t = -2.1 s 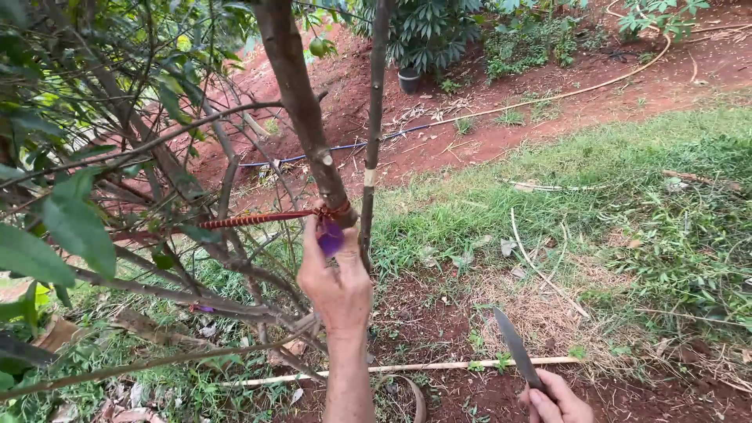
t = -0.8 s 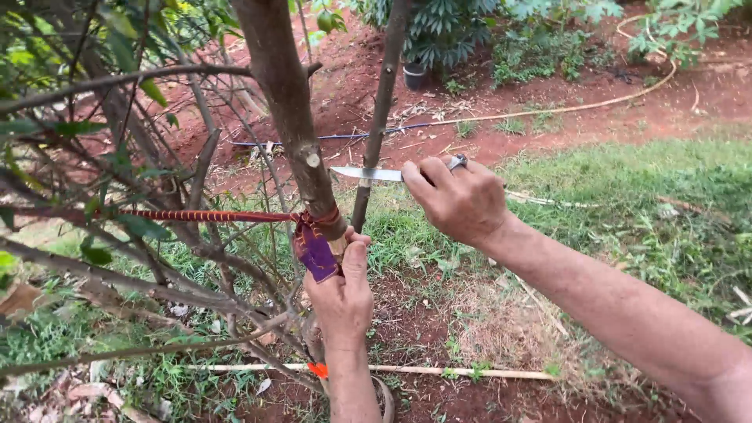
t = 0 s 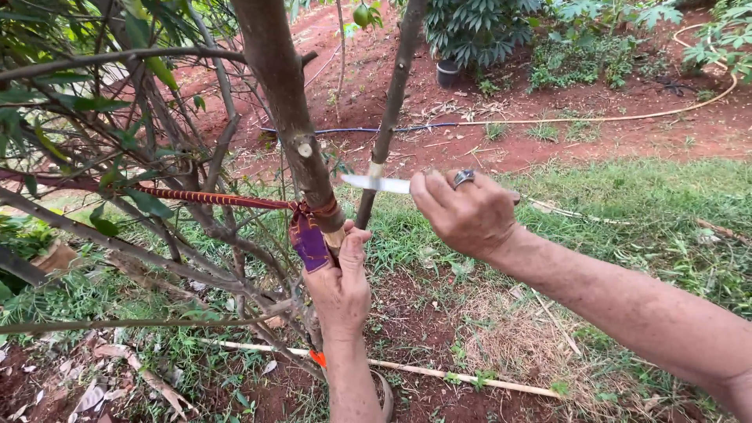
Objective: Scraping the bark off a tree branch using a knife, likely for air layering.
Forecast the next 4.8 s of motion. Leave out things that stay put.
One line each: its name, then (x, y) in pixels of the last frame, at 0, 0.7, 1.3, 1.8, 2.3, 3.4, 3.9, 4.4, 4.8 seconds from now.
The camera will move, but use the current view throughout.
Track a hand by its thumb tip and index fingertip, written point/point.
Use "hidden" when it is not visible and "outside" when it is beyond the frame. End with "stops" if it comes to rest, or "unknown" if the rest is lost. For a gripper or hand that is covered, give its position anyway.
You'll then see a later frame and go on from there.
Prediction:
knife with wooden handle: (423, 189) (434, 178) (443, 175) (450, 187) (459, 186) (406, 262) (391, 236) (390, 241) (378, 258)
left hand: (352, 239)/(365, 240) (352, 237)/(353, 227) (349, 234)/(350, 231) (351, 233)/(351, 227) (350, 243)/(349, 221) (290, 182)/(300, 174) (287, 191)/(301, 181) (286, 189)/(293, 202) (292, 183)/(301, 189)
right hand: (433, 188)/(423, 184) (426, 173)/(425, 171) (435, 175)/(433, 166) (443, 185)/(446, 177) (456, 188)/(459, 170) (422, 263)/(399, 251) (396, 229)/(381, 224) (394, 237)/(380, 228) (349, 256)/(364, 230)

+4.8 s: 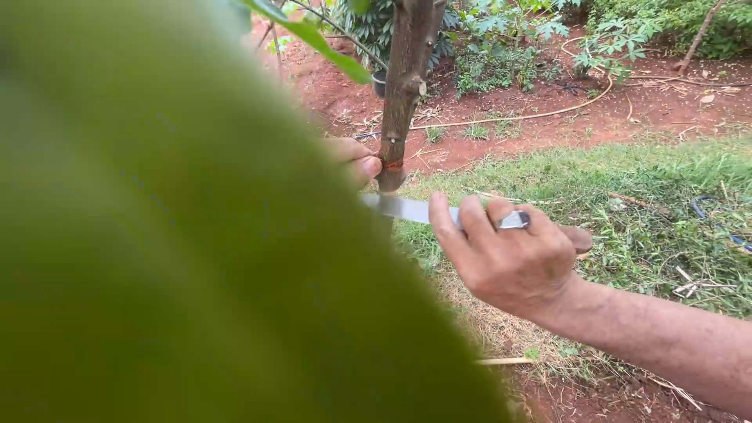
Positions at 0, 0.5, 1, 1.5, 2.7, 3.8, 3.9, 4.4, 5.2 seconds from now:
knife with wooden handle: (461, 220) (449, 198) (440, 189) (449, 183) (446, 235) (448, 245) (442, 251) (429, 274) (414, 283)
left hand: (372, 158)/(373, 165) (371, 162)/(368, 174) (373, 159)/(385, 161) (383, 162)/(388, 166) (417, 152)/(402, 176) (411, 152)/(395, 176) (414, 155)/(395, 177) (412, 154)/(395, 176) (402, 157)/(371, 202)
right hand: (430, 222)/(440, 197) (443, 192)/(436, 188) (441, 181)/(427, 181) (443, 175)/(430, 173) (433, 224)/(446, 242) (428, 227)/(440, 248) (423, 235)/(440, 251) (415, 249)/(411, 266) (410, 259)/(400, 279)

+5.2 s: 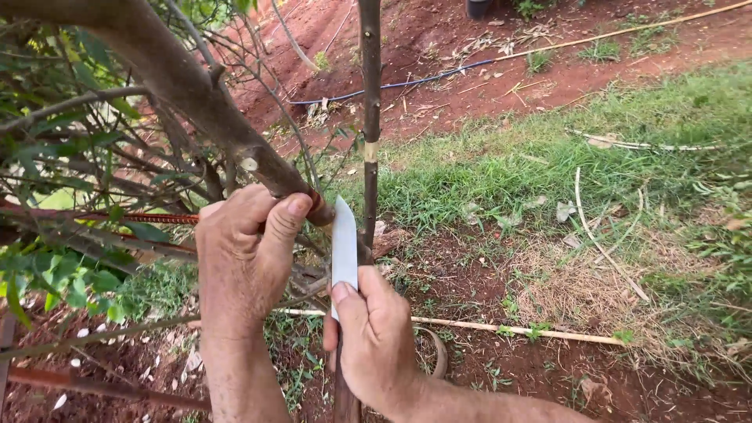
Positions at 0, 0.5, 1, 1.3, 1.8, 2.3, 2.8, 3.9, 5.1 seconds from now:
knife with wooden handle: (344, 313) (386, 317) (409, 233) (397, 259) (383, 257) (387, 225) (383, 224) (385, 192) (389, 178)
left hand: (304, 198)/(274, 245) (307, 219)/(307, 217) (298, 210)/(314, 190) (301, 206)/(312, 200) (305, 200)/(317, 196) (299, 205)/(315, 195) (290, 208)/(308, 196) (301, 188)/(300, 222) (298, 188)/(309, 186)
right hand: (343, 288)/(332, 307) (381, 302)/(372, 316) (381, 238)/(397, 210) (362, 255)/(376, 229) (349, 254)/(369, 231) (360, 225)/(378, 208) (369, 213)/(366, 215) (380, 184)/(369, 195) (375, 210)/(373, 180)

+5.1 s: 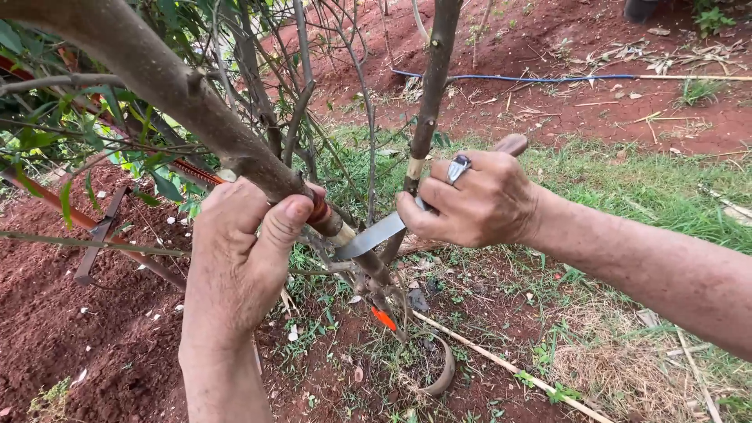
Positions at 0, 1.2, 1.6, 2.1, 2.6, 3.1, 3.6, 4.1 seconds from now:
knife with wooden handle: (421, 207) (433, 204) (455, 244) (422, 279) (398, 295) (369, 307) (355, 316) (425, 323)
left hand: (302, 200)/(323, 196) (301, 197)/(326, 202) (321, 189)/(336, 221) (331, 192)/(317, 226) (336, 184)/(306, 219) (332, 187)/(323, 207) (336, 187)/(324, 206) (321, 210)/(299, 229)
right hand: (393, 236)/(402, 204) (423, 192)/(419, 197) (420, 238)/(430, 229) (400, 257)/(407, 250) (359, 274)/(384, 260) (343, 278)/(357, 268) (331, 292)/(345, 279) (405, 316)/(425, 306)

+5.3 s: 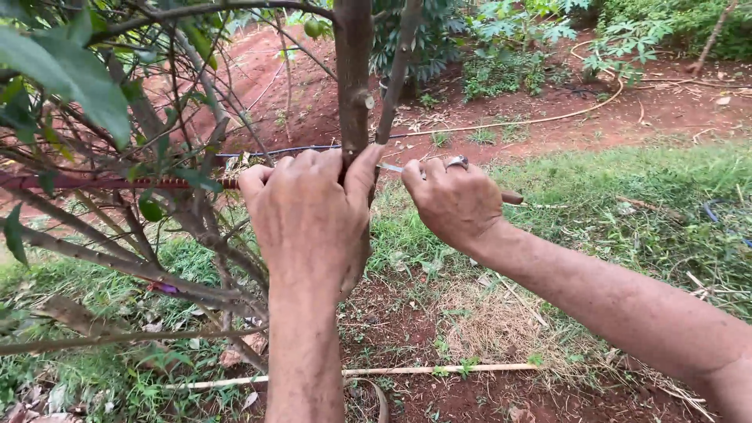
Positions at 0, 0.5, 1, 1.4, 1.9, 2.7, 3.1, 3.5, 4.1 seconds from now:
knife with wooden handle: (437, 180) (437, 157) (428, 135) (435, 139) (437, 154) (422, 150) (420, 143) (415, 142) (405, 147)
left hand: (378, 148)/(349, 190) (378, 145)/(347, 180) (378, 137)/(344, 173) (381, 136)/(344, 174) (378, 139)/(345, 176) (374, 139)/(346, 174) (367, 141)/(355, 166) (349, 139)/(346, 158) (341, 147)/(328, 150)
right hand: (409, 172)/(420, 165) (412, 148)/(429, 164) (414, 134)/(415, 154) (418, 145)/(426, 157) (406, 147)/(433, 163) (408, 150)/(421, 158) (410, 143)/(426, 155) (407, 144)/(423, 156) (397, 150)/(407, 154)

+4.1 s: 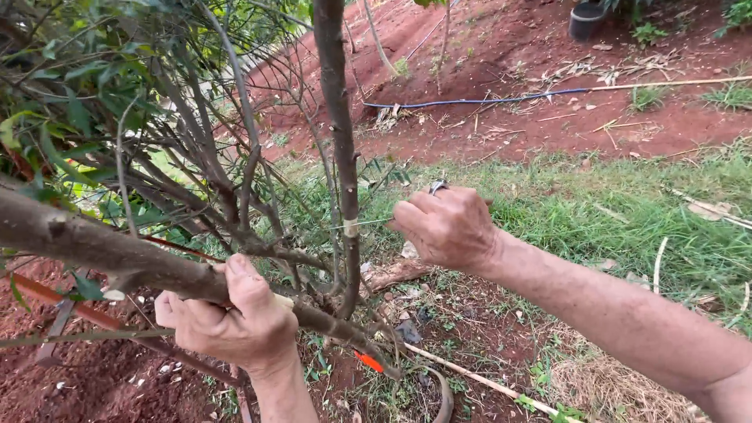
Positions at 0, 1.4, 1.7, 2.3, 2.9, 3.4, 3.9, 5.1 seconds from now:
knife with wooden handle: (405, 219) (426, 235) (432, 255) (379, 275) (365, 282) (365, 295) (359, 297) (381, 379)
left hand: (236, 264)/(228, 262) (229, 262)/(224, 275) (227, 260)/(226, 279) (223, 264)/(217, 290) (212, 273)/(207, 303) (215, 268)/(211, 302) (215, 266)/(210, 300) (224, 301)/(210, 324)
right hand: (387, 224)/(410, 226) (399, 233)/(424, 241) (425, 255)/(436, 275) (363, 246)/(350, 249) (354, 253)/(340, 264) (350, 273)/(346, 257) (352, 271)/(337, 281) (362, 348)/(358, 296)

